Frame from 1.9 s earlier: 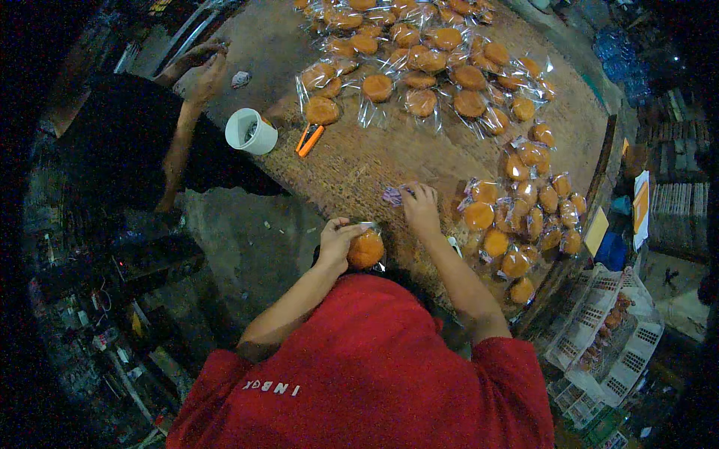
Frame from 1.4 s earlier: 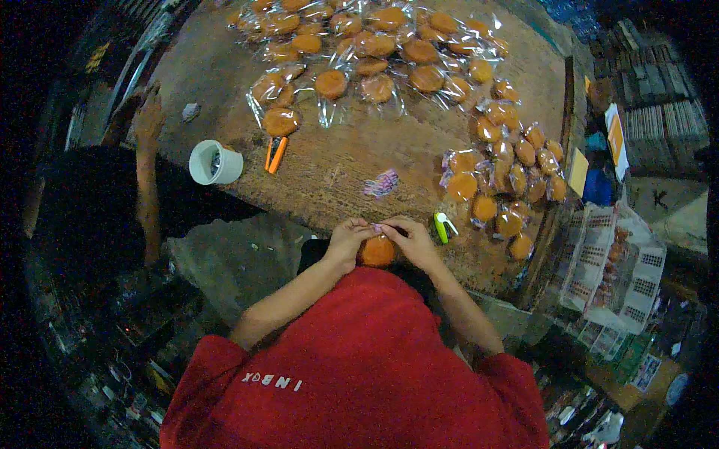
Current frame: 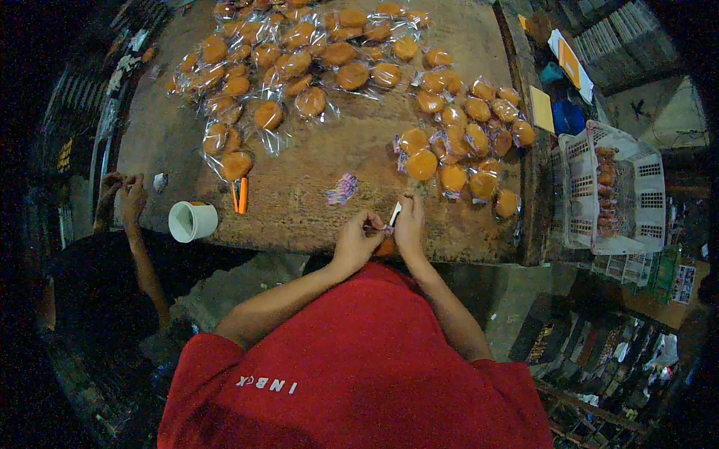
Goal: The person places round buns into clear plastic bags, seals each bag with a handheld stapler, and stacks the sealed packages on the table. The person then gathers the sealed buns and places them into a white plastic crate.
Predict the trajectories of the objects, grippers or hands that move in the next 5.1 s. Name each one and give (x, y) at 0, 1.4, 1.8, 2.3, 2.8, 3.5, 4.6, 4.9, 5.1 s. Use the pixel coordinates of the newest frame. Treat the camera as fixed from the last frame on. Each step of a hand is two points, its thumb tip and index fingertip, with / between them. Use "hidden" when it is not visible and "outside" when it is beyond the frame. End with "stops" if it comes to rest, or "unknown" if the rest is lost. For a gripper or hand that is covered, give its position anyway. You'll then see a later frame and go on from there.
bun in clear plastic bag: (310, 102) (312, 104) (327, 116) (328, 170) (363, 211) (405, 231) (454, 204) (407, 204) (351, 207)
green and white stapler: (395, 214) hidden hidden (422, 209) stops
left hand: (383, 233)/(376, 226) (284, 208)/(295, 209) (291, 220)/(302, 223) (320, 201)/(306, 174) (355, 198)/(360, 195) (384, 196)/(398, 178) (424, 186)/(403, 138) (384, 164)/(385, 154) (363, 166)/(369, 156)
right hand: (398, 198)/(399, 198) (340, 122)/(352, 122) (341, 106)/(354, 106) (355, 150)/(359, 155) (397, 177)/(391, 187) (450, 161)/(427, 160) (438, 170)/(427, 161) (402, 172)/(418, 144) (383, 172)/(383, 156)

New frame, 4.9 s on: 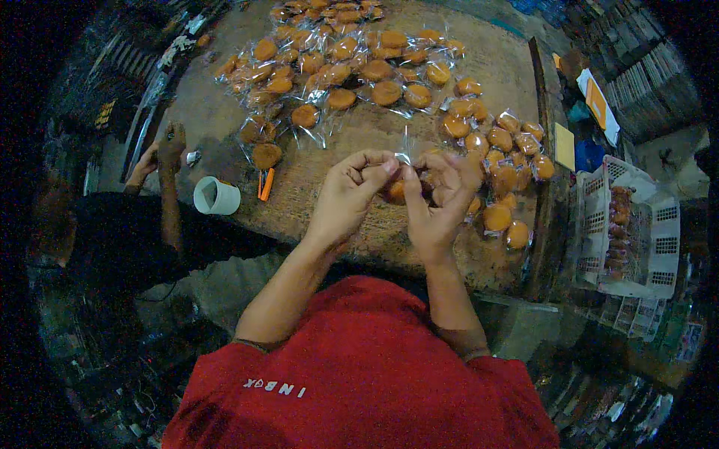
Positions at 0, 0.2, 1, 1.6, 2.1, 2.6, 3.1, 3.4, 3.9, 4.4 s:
bun in clear plastic bag: (398, 187) (372, 176) (338, 224) (356, 255) (383, 264) (388, 256) (394, 259) (390, 253) (352, 258) (302, 246)
green and white stapler: (434, 229) (434, 229) (434, 229) (434, 229) (434, 229) (431, 224) (414, 233) (436, 214) (430, 227) (430, 227)
orange stapler: (265, 184) (265, 184) (265, 184) (265, 184) (265, 184) (265, 184) (265, 184) (265, 184) (265, 184) (289, 170)
small purple paper label: hidden hidden (362, 189) (353, 231) (385, 243) (395, 241) (397, 247) (395, 239) (354, 243) (301, 232)
left hand: (394, 166)/(398, 159) (374, 162)/(381, 156) (328, 198)/(316, 189) (347, 236)/(333, 228) (380, 247)/(375, 241) (391, 244)/(380, 234) (393, 253)/(388, 244) (391, 243)/(380, 237) (350, 248)/(338, 246) (301, 239)/(290, 246)
right hand: (408, 172)/(424, 148) (391, 172)/(392, 156) (358, 190)/(356, 178) (364, 233)/(363, 225) (389, 246)/(387, 244) (426, 220)/(435, 210) (412, 208)/(407, 225) (423, 206)/(429, 210) (346, 205)/(346, 192) (291, 160)/(292, 163)

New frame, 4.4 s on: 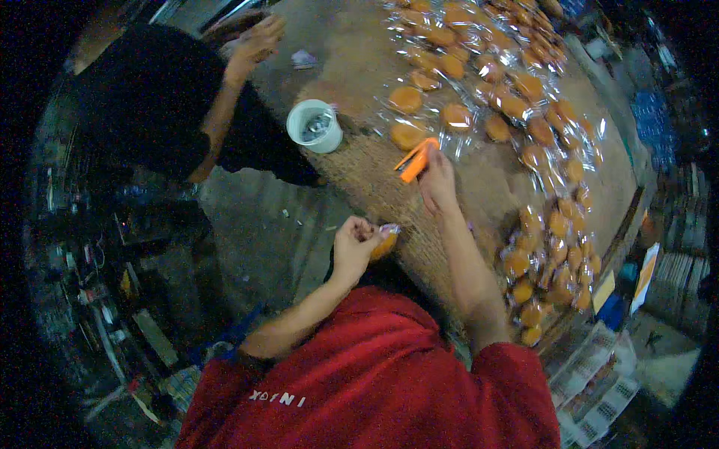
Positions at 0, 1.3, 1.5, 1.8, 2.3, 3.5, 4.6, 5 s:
bun in clear plastic bag: (382, 242) (392, 239) (393, 243) (403, 255) hidden (471, 361) (485, 336) (480, 334)
orange stapler: (416, 161) (481, 252) (456, 248) (459, 263) (484, 285) (507, 346) (515, 332) (518, 347)
small purple paper label: (389, 229) (402, 226) (405, 230) (415, 242) hidden (477, 353) (497, 343) (490, 336)
left hand: (384, 235)/(368, 234) (395, 227)/(384, 221) (396, 230)/(386, 222) (408, 244)/(403, 233) (442, 301)/(472, 299) (480, 348)/(488, 335) (496, 335)/(504, 329) (488, 324)/(501, 312)
right hand: (423, 151)/(418, 152) (472, 234)/(470, 246) (447, 241)/(463, 243) (451, 275)/(463, 271) (475, 287)/(460, 287) (496, 334)/(496, 330) (516, 332)/(517, 323) (531, 353)/(531, 337)

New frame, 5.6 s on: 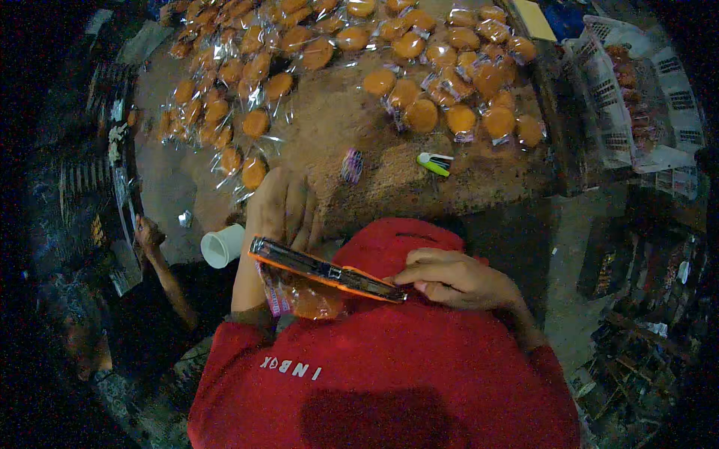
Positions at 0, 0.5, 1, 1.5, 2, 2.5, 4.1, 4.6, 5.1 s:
bun in clear plastic bag: (308, 296) (321, 282) (335, 267) (343, 241) (345, 241) (342, 240) (341, 256) (367, 221) (391, 229)
orange stapler: (331, 273) (353, 248) (377, 238) (376, 223) (381, 220) (378, 219) (378, 227) (363, 166) (427, 164)
small purple paper label: (274, 296) (293, 265) (321, 244) (338, 212) (343, 209) (339, 208) (331, 234) (366, 212) (407, 224)
left hand: (260, 212)/(266, 238) (300, 184)/(300, 204) (340, 164)/(331, 188) (356, 155)/(359, 158) (378, 145)/(378, 151) (381, 144)/(378, 151) (329, 192)/(330, 203) (355, 209)/(367, 179) (373, 221)/(383, 201)
right hand: (416, 286)/(394, 276) (432, 287)/(418, 272) (441, 284)/(426, 273) (435, 259)/(425, 244) (417, 186)/(409, 172) (418, 189)/(411, 172) (430, 259)/(418, 232) (415, 125)/(380, 125) (448, 86)/(431, 92)

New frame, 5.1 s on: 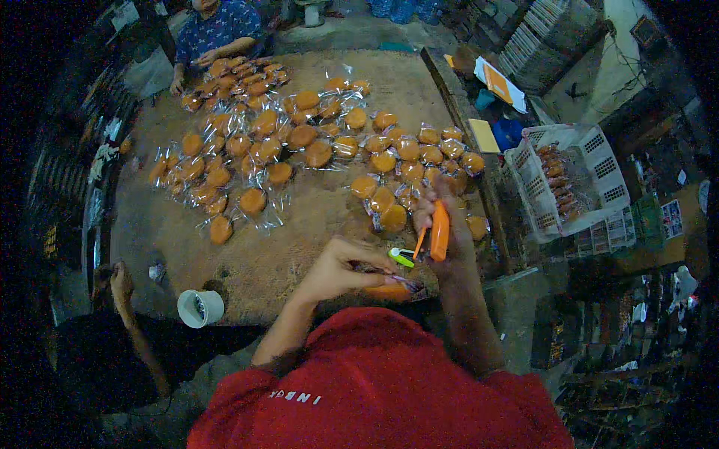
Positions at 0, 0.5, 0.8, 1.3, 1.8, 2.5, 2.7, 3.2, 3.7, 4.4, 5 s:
bun in clear plastic bag: (391, 290) (356, 250) (384, 245) (403, 248) (385, 248) (390, 218) hidden hidden hidden hidden hidden
green and white stapler: (402, 257) (402, 257) (402, 257) (402, 257) (402, 257) (402, 257) (402, 257) (402, 257) (402, 258) (438, 254) (439, 256)
orange stapler: (434, 232) (418, 321) (434, 254) (440, 217) (447, 222) (435, 253) stops
small purple paper label: (407, 282) (363, 231) (393, 227) (412, 235) (387, 228) hidden hidden hidden hidden hidden hidden
pile of sealed bagged buns: (417, 171) (417, 171) (417, 171) (417, 171) (417, 171) (421, 179) (417, 176) (411, 152) stops
left hand: (381, 281)/(389, 266) (352, 238)/(349, 225) (382, 232)/(380, 221) (410, 240)/(406, 231) (382, 228)/(380, 222) (394, 247)/(384, 232) (395, 225)/(394, 196) (396, 241)/(384, 216) (392, 281)/(392, 251) (420, 232)/(414, 238) (422, 222)/(434, 235)
right hand: (440, 190)/(426, 194) (415, 290)/(410, 295) (451, 226)/(442, 235) (454, 184)/(440, 201) (433, 213)/(432, 224) (425, 226)/(442, 206) (414, 228)/(425, 199) (429, 254)/(436, 234) (407, 267)/(411, 247) (440, 291)/(437, 282) (485, 264)/(488, 262)

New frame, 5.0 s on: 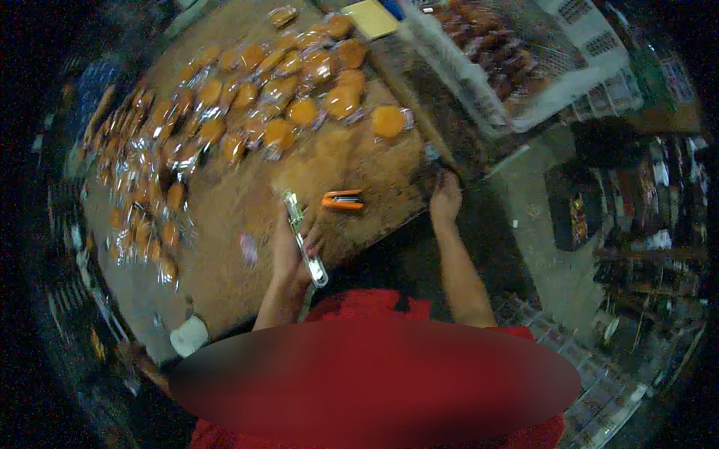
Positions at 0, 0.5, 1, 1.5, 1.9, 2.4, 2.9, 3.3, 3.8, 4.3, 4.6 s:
green and white stapler: (306, 239) (261, 258) (238, 277) (241, 273) (262, 259) (309, 229) (271, 195) (344, 175) (324, 222) (337, 222) (337, 222)
strip of staples: hidden hidden (251, 301) (254, 301) (270, 288) (313, 260) hidden hidden hidden hidden hidden
left hand: (279, 197)/(302, 204) (240, 217)/(264, 223) (216, 232)/(244, 244) (216, 230)/(243, 242) (235, 214)/(261, 231) (282, 182)/(310, 198) (227, 188)/(253, 177) (338, 203)/(320, 171) (291, 266)/(272, 258) (271, 262)/(259, 254) (326, 220)/(313, 200)
right hand: (435, 177)/(440, 172) (438, 164)/(449, 159) (257, 304)/(251, 290) (260, 305)/(254, 295) (277, 294)/(272, 282) (323, 265)/(315, 254) (334, 201)/(319, 198) (328, 178)/(324, 182) (318, 225)/(300, 204) (270, 152)/(265, 126) (299, 150)/(308, 119)

